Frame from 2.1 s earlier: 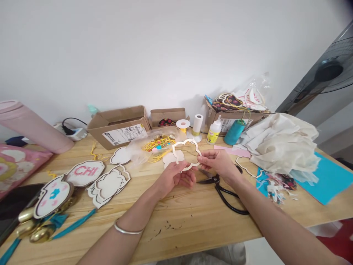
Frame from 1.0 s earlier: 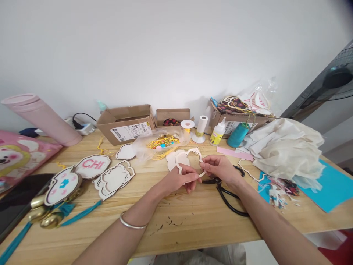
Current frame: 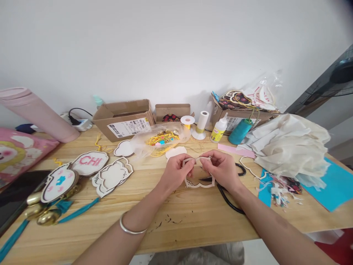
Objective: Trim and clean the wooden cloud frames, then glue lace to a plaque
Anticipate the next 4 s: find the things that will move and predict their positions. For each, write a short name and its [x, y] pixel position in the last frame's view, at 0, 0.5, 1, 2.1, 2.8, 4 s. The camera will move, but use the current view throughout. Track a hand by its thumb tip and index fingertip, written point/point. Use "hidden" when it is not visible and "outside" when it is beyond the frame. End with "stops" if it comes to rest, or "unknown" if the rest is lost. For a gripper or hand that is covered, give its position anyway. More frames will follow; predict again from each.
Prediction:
left hand: [194, 161]/[195, 167] [193, 166]/[195, 167] [191, 168]/[192, 170] [192, 168]/[192, 173] [191, 172]/[196, 177] [194, 162]/[192, 164]
right hand: [199, 159]/[200, 160] [199, 160]/[199, 161] [197, 165]/[195, 166] [198, 164]/[197, 165] [198, 166]/[198, 167] [204, 160]/[201, 162]

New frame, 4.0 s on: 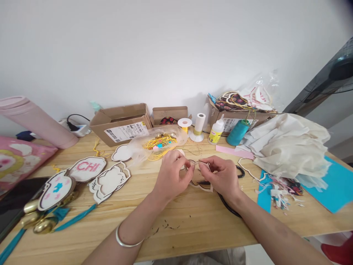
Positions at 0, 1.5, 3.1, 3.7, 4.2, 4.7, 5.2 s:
hollow wooden cloud frame: [199, 176] [192, 173] [190, 158] [174, 167] [176, 168] stops
left hand: [191, 165]/[189, 168] [185, 158]/[184, 167] [180, 149]/[183, 143] [176, 155]/[179, 155] [176, 155]/[181, 154] [175, 156]/[178, 156] [178, 158]/[182, 158]
right hand: [201, 164]/[198, 165] [192, 159]/[190, 161] [201, 149]/[198, 150] [183, 163]/[176, 156] [185, 163]/[179, 160] [186, 160]/[180, 155] [185, 161]/[181, 165]

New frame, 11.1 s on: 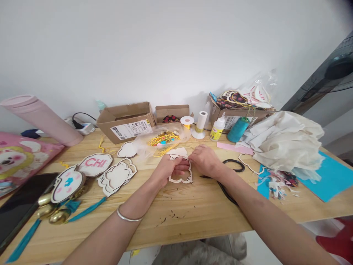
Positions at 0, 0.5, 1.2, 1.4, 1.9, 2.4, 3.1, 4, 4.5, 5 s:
hollow wooden cloud frame: [180, 169] [180, 169] [180, 169] [180, 169] [181, 164] [180, 163] [178, 160] [177, 158] [179, 156] [179, 157]
left hand: [184, 158]/[188, 158] [185, 158]/[188, 158] [184, 158]/[188, 158] [184, 157]/[188, 157] [181, 152]/[184, 152] unknown
right hand: [192, 160]/[193, 163] [191, 156]/[190, 158] [191, 158]/[190, 161] [192, 156]/[190, 159] [194, 153]/[192, 156] [249, 150]/[252, 160] [288, 168]/[277, 168] [195, 159]/[200, 166] [189, 149]/[188, 156] [195, 154]/[188, 158]

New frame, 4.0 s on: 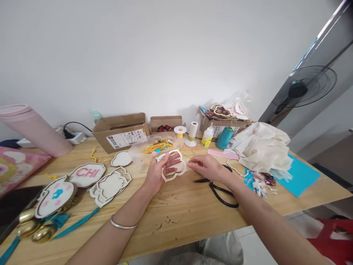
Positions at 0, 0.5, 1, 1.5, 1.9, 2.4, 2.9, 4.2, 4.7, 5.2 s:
hollow wooden cloud frame: [172, 165] [175, 163] [174, 163] [179, 168] [183, 178] [180, 174] [180, 175] [182, 167] [186, 166] [185, 169]
left hand: [170, 153]/[174, 151] [173, 153]/[176, 150] [174, 155]/[175, 149] [172, 154]/[179, 154] [186, 163]/[190, 165] [182, 160]/[184, 161] [183, 161]/[186, 162] [183, 163]/[186, 160] [185, 166]/[189, 165] [185, 164]/[189, 168]
right hand: [189, 164]/[194, 171] [183, 155]/[182, 162] [188, 160]/[182, 164] [189, 161]/[184, 166] [189, 166]/[182, 171] [184, 162]/[181, 161] [187, 163]/[182, 163] [187, 160]/[187, 162] [191, 160]/[192, 167] [195, 160]/[194, 165]

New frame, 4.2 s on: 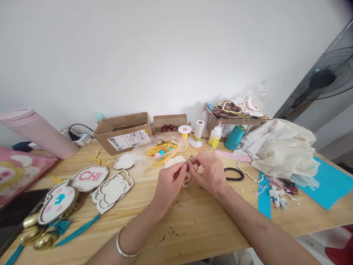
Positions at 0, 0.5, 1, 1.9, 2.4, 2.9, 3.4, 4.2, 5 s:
hollow wooden cloud frame: [187, 172] [191, 171] [190, 175] [183, 173] [187, 171] [190, 171] [192, 175] [195, 178] [195, 178]
left hand: [187, 168]/[191, 164] [190, 172]/[195, 170] [189, 170]/[195, 173] [182, 162]/[185, 163] [179, 160]/[183, 162] [181, 162]/[185, 162] [188, 167]/[191, 165] [195, 173]/[199, 175] [196, 173]/[200, 176]
right hand: [192, 164]/[192, 166] [197, 165]/[197, 173] [201, 164]/[200, 171] [203, 156]/[201, 165] [255, 172]/[256, 175] [232, 170]/[227, 163] [195, 162]/[192, 162] [192, 167]/[187, 169] [193, 167]/[191, 173]

